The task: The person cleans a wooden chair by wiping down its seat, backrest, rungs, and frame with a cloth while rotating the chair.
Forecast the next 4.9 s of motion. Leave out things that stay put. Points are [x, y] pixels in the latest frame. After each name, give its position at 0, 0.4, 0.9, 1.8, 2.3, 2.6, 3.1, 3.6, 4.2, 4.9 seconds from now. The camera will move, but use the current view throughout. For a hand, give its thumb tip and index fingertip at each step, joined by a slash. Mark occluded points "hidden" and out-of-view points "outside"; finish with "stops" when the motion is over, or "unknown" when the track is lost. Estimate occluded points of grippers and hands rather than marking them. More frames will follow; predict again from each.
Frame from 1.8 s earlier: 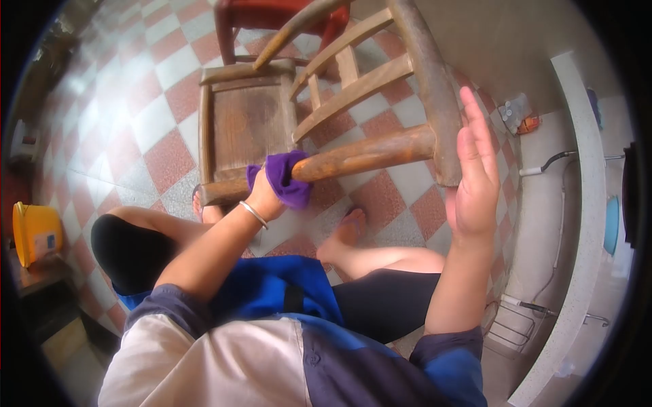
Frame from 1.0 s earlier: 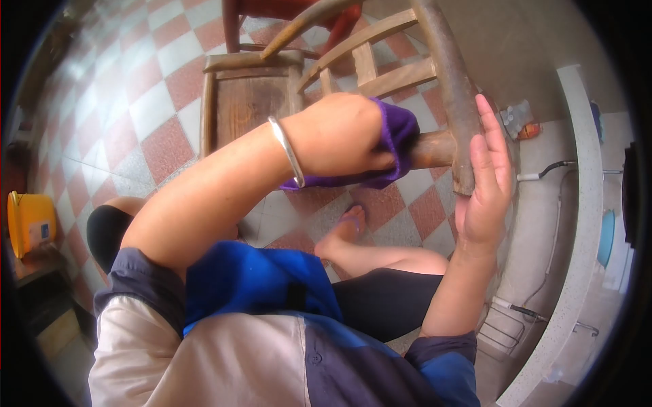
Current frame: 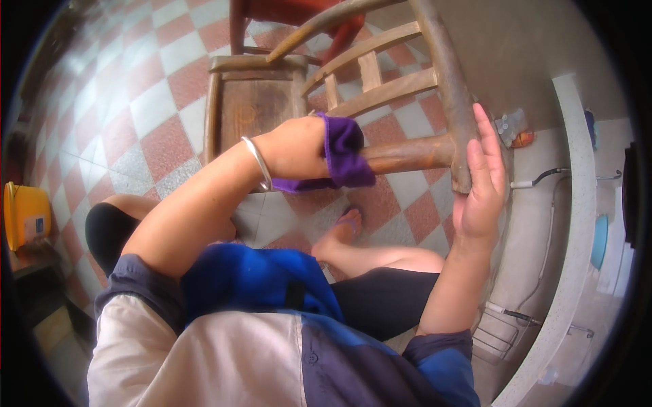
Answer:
brown wooden chair: [328, 104] [337, 111] [340, 115] [334, 119] [352, 115] [356, 113] [350, 109] [353, 104] [336, 114] [335, 108]
purple cloth: [344, 153] [418, 155] [291, 178] [283, 175] [439, 159] [426, 142] [431, 171] [423, 113] [270, 163] [266, 160]
left hand: [366, 171]/[355, 151] [421, 166]/[430, 135] [326, 189]/[319, 163] [313, 188]/[310, 173] [444, 170]/[438, 151] [444, 140]/[445, 145] [445, 177]/[445, 170] [433, 144]/[430, 114] [270, 200]/[278, 173] [259, 203]/[269, 184]
right hand: [478, 138]/[476, 107] [490, 130]/[484, 104] [485, 140]/[484, 110] [497, 147]/[489, 116] [544, 180]/[491, 115] [531, 164]/[487, 112] [529, 164]/[488, 113] [506, 98]/[487, 83] [504, 112]/[484, 92] [497, 89]/[487, 78]

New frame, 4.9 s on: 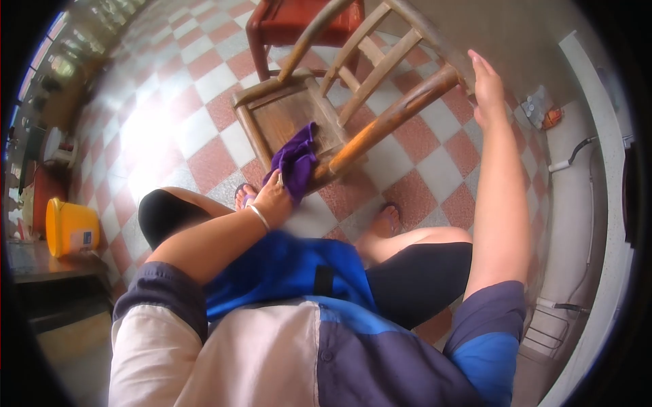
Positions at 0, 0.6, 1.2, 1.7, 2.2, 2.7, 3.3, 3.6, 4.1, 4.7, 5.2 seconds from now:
brown wooden chair: [341, 107] [330, 97] [326, 102] [326, 102] [326, 103] stops
purple cloth: [295, 161] [291, 166] [346, 218] [356, 141] [362, 145] [346, 158] [319, 194] [383, 125] [341, 163] [350, 152] [362, 148]
left hand: [292, 199]/[300, 181] [293, 199]/[296, 193] [326, 230]/[336, 203] [291, 162]/[280, 144] [287, 166]/[282, 147] stops
right hand: [476, 54]/[468, 49] [483, 45]/[464, 40] [325, 206]/[326, 199] [343, 152]/[349, 144] [361, 141]/[365, 138] [374, 134]/[371, 127] [342, 174]/[340, 171] [371, 125]/[367, 122] [347, 158]/[352, 156] [342, 162]/[346, 149] [372, 143]/[372, 140]

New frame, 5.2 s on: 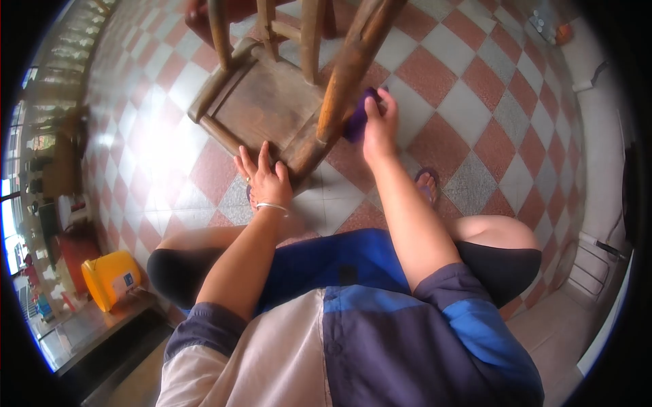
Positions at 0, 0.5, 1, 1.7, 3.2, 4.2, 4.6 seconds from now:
brown wooden chair: [295, 83] [295, 84] [294, 90] [255, 95] [231, 103] [254, 84] [278, 100]
purple cloth: [359, 116] [340, 143] [328, 143] [339, 181] [348, 210] [338, 137] [388, 131]
left hand: [277, 165]/[266, 144] [277, 164]/[266, 144] [279, 165]/[266, 144] [282, 167]/[266, 143] [369, 202]/[370, 170] [368, 110]/[354, 89] [447, 106]/[447, 82]
right hand: [370, 107]/[369, 101] [328, 154]/[341, 133] [317, 162]/[307, 136] [353, 149]/[342, 129] [321, 231]/[314, 222] [516, 33]/[500, 28] [501, 79]/[492, 43]

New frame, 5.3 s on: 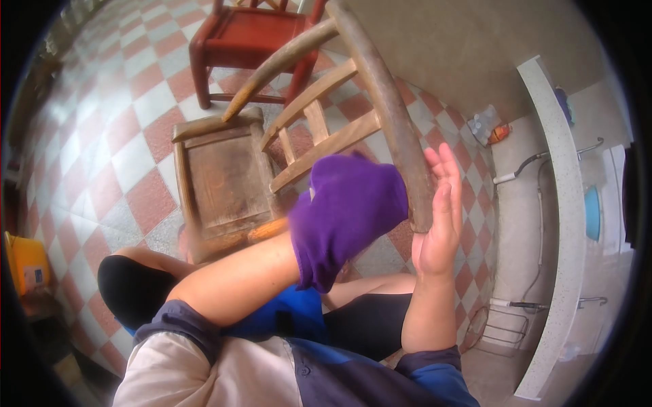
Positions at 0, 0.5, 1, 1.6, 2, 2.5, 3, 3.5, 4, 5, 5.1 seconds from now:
brown wooden chair: [295, 158] [283, 151] [285, 161] [279, 164] [275, 166] [271, 174] [286, 155] [293, 152] [230, 132] [247, 138] [243, 136]
purple cloth: [344, 214] [332, 203] [249, 243] [290, 225] [264, 242] [289, 233] [212, 197] [205, 308] [88, 183] [118, 136] [113, 129]
left hand: [387, 215]/[396, 203] [372, 205]/[385, 195] [281, 233]/[278, 220] [323, 222]/[325, 218] [292, 227]/[285, 213] [323, 227]/[322, 214] [251, 199]/[251, 177] [265, 276]/[236, 221] [124, 153]/[119, 130] [150, 125]/[136, 94] [137, 131]/[131, 93]
right hand: [447, 182]/[442, 148] [448, 176]/[442, 143] [444, 179]/[434, 147] [447, 176]/[440, 145] [427, 181]/[427, 146] [440, 200]/[436, 164] [301, 304]/[323, 242] [428, 109]/[443, 92] [392, 138]/[407, 125] [405, 142]/[378, 122] [406, 140]/[379, 120]

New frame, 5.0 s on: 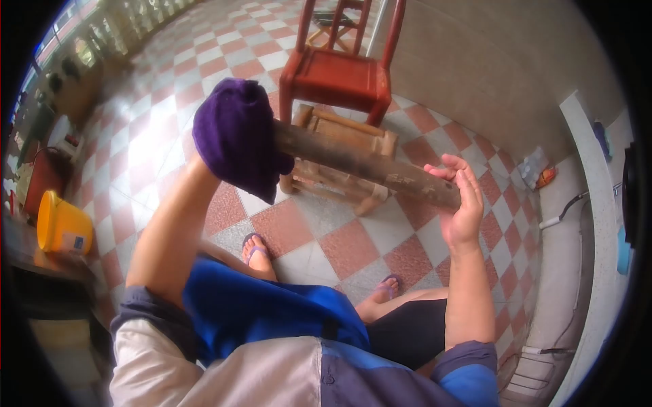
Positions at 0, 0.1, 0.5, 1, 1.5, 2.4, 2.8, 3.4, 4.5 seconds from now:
brown wooden chair: [346, 161] [343, 159] [335, 158] [323, 155] [317, 152] [337, 155] [332, 150] [422, 163] [396, 169]
purple cloth: [240, 136] [234, 129] [289, 163] [237, 143] [397, 197] [388, 176] [379, 179] [383, 160] [448, 203]
left hand: [270, 134]/[263, 107] [257, 137]/[256, 105] [284, 129]/[275, 114] [270, 128]/[266, 111] [430, 199]/[449, 171] [447, 207]/[467, 185] [242, 143]/[230, 105] [334, 180]/[332, 160] [336, 185]/[334, 170]
right hand: [463, 171]/[445, 157] [464, 170]/[446, 155] [465, 172]/[448, 161] [459, 173]/[443, 162] [473, 177]/[464, 157] [465, 206]/[477, 166] [441, 183]/[441, 165] [345, 168]/[363, 171] [493, 167]/[493, 178]

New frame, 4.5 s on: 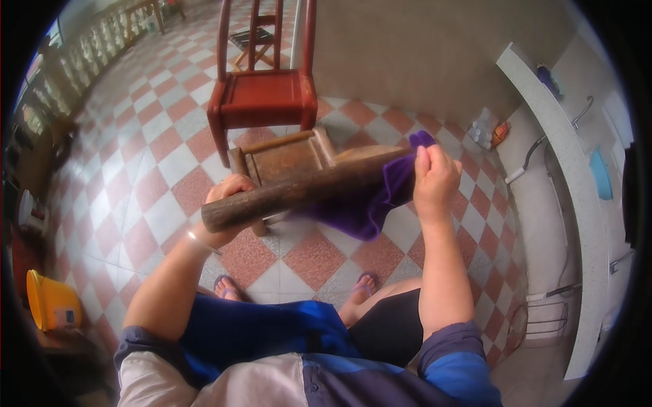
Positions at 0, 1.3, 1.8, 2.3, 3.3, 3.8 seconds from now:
brown wooden chair: [311, 181] [309, 180] [284, 158] [305, 181] [318, 168] [289, 188]
purple cloth: [377, 198] [392, 189] [293, 186] [417, 149] [265, 206] [347, 166]
left hand: [260, 212]/[255, 197] [262, 211]/[255, 197] [264, 210]/[258, 192] [266, 215]/[258, 196] [272, 219]/[268, 198] [272, 214]/[264, 202]
right hand: [417, 149]/[420, 160] [379, 199]/[390, 170] [271, 211]/[266, 204] [385, 158]/[390, 149] [231, 218]/[241, 204] [335, 159]/[344, 165]

